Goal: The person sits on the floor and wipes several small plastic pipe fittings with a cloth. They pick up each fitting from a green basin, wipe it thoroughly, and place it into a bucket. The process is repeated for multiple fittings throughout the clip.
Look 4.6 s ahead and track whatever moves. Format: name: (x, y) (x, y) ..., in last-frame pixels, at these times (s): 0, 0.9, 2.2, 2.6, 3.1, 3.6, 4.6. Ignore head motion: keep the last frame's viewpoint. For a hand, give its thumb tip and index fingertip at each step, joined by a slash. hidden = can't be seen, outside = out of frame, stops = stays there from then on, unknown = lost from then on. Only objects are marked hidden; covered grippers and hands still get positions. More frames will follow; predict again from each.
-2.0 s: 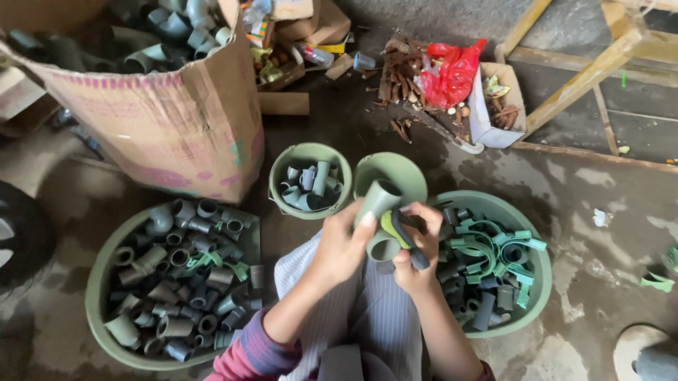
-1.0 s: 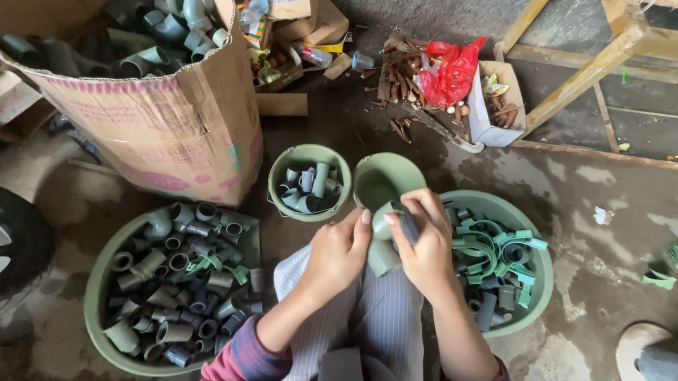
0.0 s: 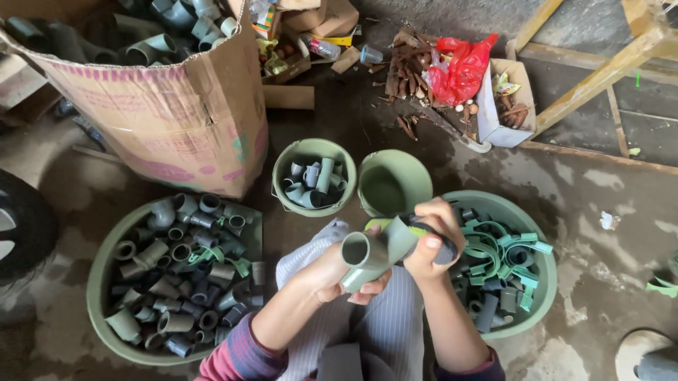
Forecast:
gray-green plastic tee pipe fitting: (376, 254) (359, 218) (369, 217) (370, 216) (358, 207) (305, 184) (308, 158)
dark gray and lime green cloth: (432, 238) (377, 244) (393, 241) (390, 241) (386, 227) (366, 210) (328, 185)
left hand: (378, 219)/(395, 262) (347, 193)/(373, 231) (348, 205)/(361, 220) (349, 207)/(359, 217) (338, 197)/(354, 209) (313, 185)/(307, 192) (309, 194)/(309, 184)
right hand: (436, 238)/(415, 239) (361, 262)/(362, 244) (382, 244)/(379, 229) (386, 240)/(381, 225) (377, 226)/(391, 208) (367, 183)/(359, 197) (310, 163)/(316, 173)

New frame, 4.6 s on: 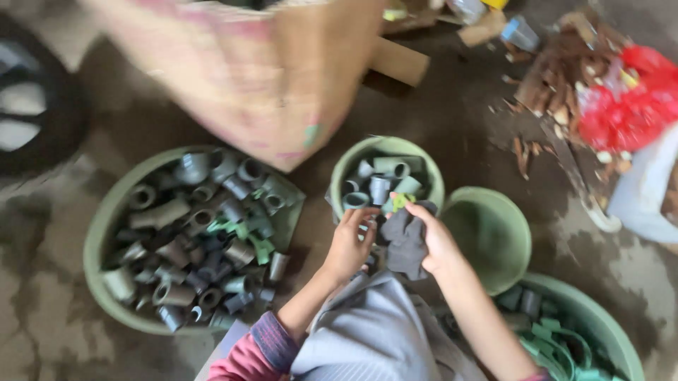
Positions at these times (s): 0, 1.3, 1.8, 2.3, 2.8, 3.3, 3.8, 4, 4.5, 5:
dark gray and lime green cloth: (406, 235) (259, 250) outside outside outside outside outside outside outside outside
short gray plastic pipe adapter: hidden (228, 237) (395, 363) outside outside outside outside outside outside outside
left hand: (373, 225)/(377, 210) (229, 244)/(218, 241) (389, 373)/(386, 329) outside outside outside outside outside outside outside
right hand: (395, 195)/(395, 208) (245, 253)/(235, 224) outside/(540, 375) outside outside outside outside outside outside outside

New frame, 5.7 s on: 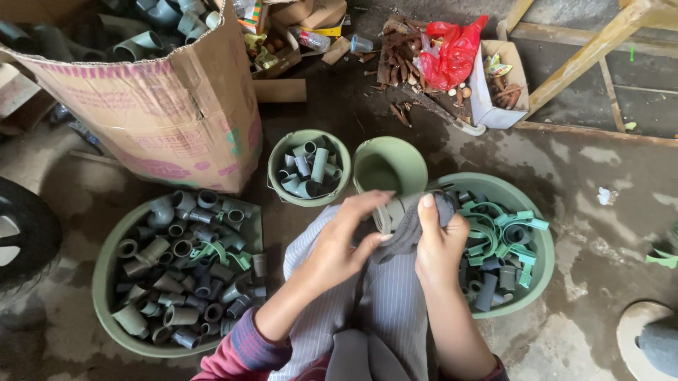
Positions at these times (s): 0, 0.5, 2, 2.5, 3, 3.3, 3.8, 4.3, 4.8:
dark gray and lime green cloth: (413, 224) (388, 240) (381, 240) (384, 237) (378, 241) (388, 213) (379, 217) (375, 224) (400, 210)
short gray plastic pipe adapter: (390, 216) (384, 209) (379, 207) (368, 217) (357, 198) (363, 211) (359, 206) (352, 205) (378, 213)
left hand: (387, 233)/(388, 196) (375, 222)/(378, 188) (362, 215)/(363, 186) (371, 227)/(381, 202) (334, 199)/(378, 184) (329, 187)/(359, 205) (327, 192)/(341, 208) (326, 188)/(351, 200) (360, 196)/(383, 206)
right hand: (426, 201)/(422, 224) (376, 220)/(390, 211) (373, 223)/(391, 210) (379, 218)/(392, 204) (384, 212)/(374, 223) (377, 213)/(398, 192) (361, 233)/(380, 199) (366, 230)/(358, 216) (391, 221)/(410, 191)

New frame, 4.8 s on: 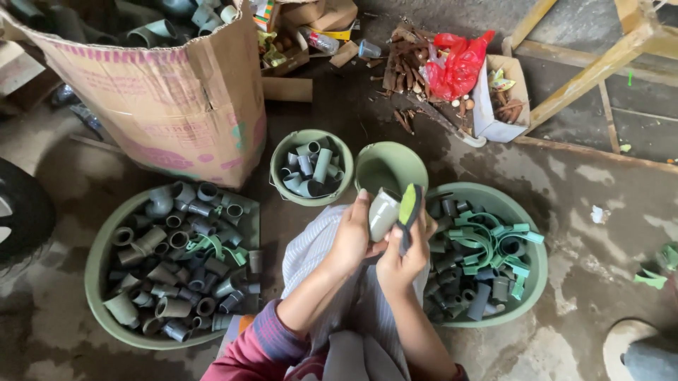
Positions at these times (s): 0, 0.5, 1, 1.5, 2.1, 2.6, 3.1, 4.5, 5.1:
dark gray and lime green cloth: (408, 213) (397, 220) (394, 220) (390, 223) (371, 206) (389, 205) (377, 208) (400, 227) (411, 240)
short gray plastic pipe adapter: (381, 215) (374, 203) (375, 200) (366, 210) (359, 210) (372, 214) (360, 210) (380, 209) (393, 223)
left hand: (366, 198)/(386, 209) (352, 183)/(378, 192) (346, 186)/(370, 195) (367, 202)/(369, 197) (346, 194)/(356, 198) (345, 201)/(357, 206) (334, 190)/(346, 197) (388, 203)/(377, 199) (393, 237)/(388, 208)
right hand: (399, 223)/(419, 194) (366, 231)/(373, 216) (372, 228)/(391, 203) (383, 242)/(382, 204) (367, 203)/(371, 197) (403, 193)/(376, 192) (371, 236)/(361, 207) (394, 231)/(395, 207) (416, 196)/(399, 199)

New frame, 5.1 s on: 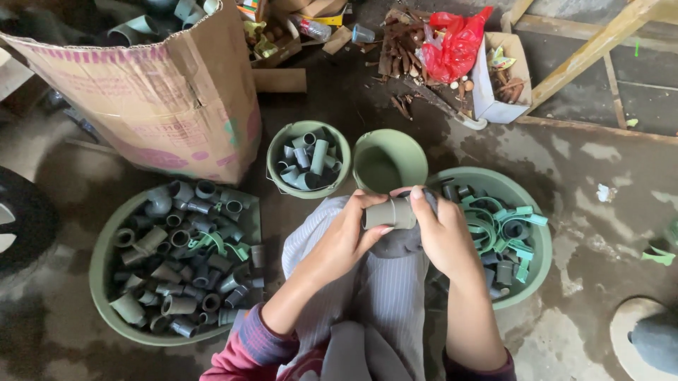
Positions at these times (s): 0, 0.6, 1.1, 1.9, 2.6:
dark gray and lime green cloth: (408, 231) (398, 225) (384, 225) (383, 215) (385, 235)
short gray plastic pipe adapter: (389, 215) (372, 212) (348, 194) (368, 203) (370, 213)
left hand: (389, 228)/(384, 200) (381, 230)/(372, 197) (318, 180)/(359, 189) (347, 189)/(371, 217) (348, 196)/(352, 190)
right hand: (411, 186)/(395, 190) (404, 193)/(382, 183) (378, 229)/(369, 205) (363, 231)/(358, 220) (388, 216)/(394, 177)

